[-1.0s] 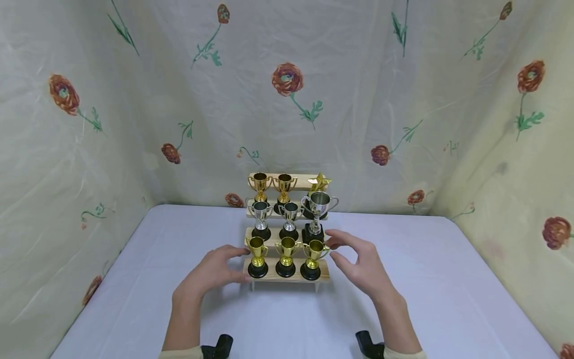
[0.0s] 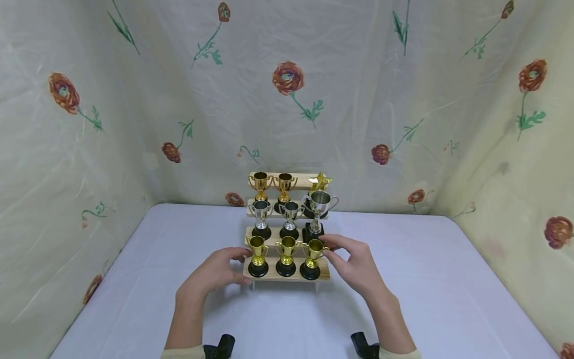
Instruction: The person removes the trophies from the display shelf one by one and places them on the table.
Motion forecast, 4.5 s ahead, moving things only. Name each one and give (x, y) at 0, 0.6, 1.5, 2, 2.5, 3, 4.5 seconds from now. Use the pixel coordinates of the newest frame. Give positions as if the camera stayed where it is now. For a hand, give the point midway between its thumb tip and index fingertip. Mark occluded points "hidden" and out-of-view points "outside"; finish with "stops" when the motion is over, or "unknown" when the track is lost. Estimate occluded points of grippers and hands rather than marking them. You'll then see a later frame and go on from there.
small gold trophy cup: (312, 259) (316, 260) (334, 256) (342, 249) (345, 246) (344, 236) (337, 226)
right hand: (330, 241) (334, 242) (351, 236) (359, 231) (361, 228) (361, 223) (353, 213)

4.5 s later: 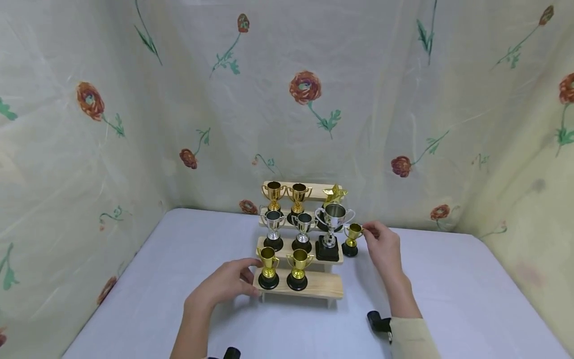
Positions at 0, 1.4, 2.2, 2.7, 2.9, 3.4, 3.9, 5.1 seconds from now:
right hand: (369, 226) (381, 227) (361, 242) (341, 249) (334, 252) (325, 254) stops

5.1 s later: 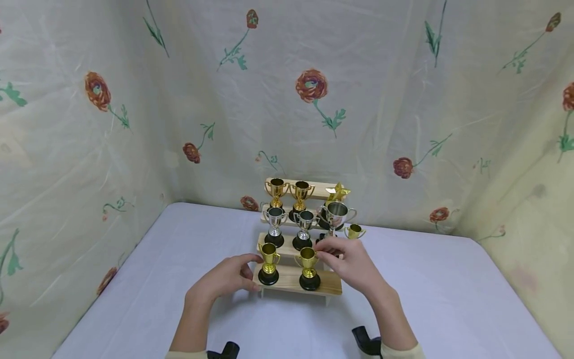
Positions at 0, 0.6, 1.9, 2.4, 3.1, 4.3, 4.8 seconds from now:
small gold trophy cup: (309, 268) (325, 264) (358, 254) (369, 246) (376, 243) stops
right hand: (324, 249) (338, 244) (373, 233) (383, 228) (391, 227) stops

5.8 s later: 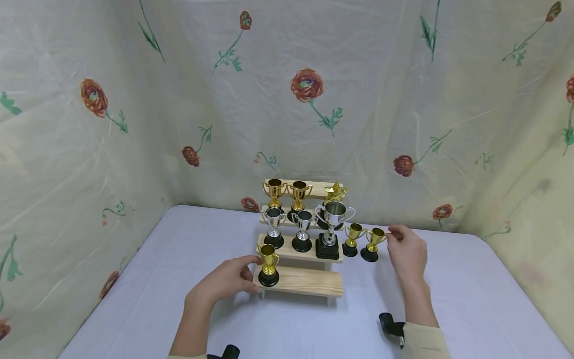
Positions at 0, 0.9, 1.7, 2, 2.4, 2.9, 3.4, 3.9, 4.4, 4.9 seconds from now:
right hand: (393, 227) (394, 222) (375, 226) (368, 236) (357, 242) (340, 247) (326, 251) (313, 249) (297, 252) (288, 250)

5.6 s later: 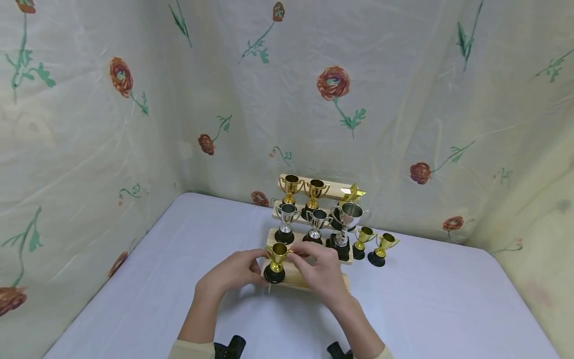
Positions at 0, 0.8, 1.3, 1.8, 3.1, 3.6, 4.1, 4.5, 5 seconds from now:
small gold trophy cup: (277, 262) (294, 261) (304, 259) (315, 255) (356, 247) (370, 244) (385, 243) (393, 243) (399, 244)
right hand: (298, 250) (314, 245) (325, 242) (336, 238) (377, 229) (392, 227) (406, 226) (415, 229) (420, 230)

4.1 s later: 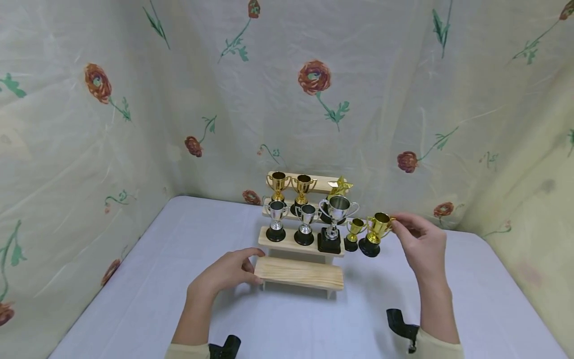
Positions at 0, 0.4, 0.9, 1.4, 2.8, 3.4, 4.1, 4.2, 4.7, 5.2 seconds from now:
small gold trophy cup: (375, 234) (384, 233) (389, 234) (397, 238) (397, 243) stops
right hand: (395, 216) (404, 218) (409, 219) (416, 221) (416, 227) (414, 229) (412, 231) (413, 231) (420, 228) (421, 223)

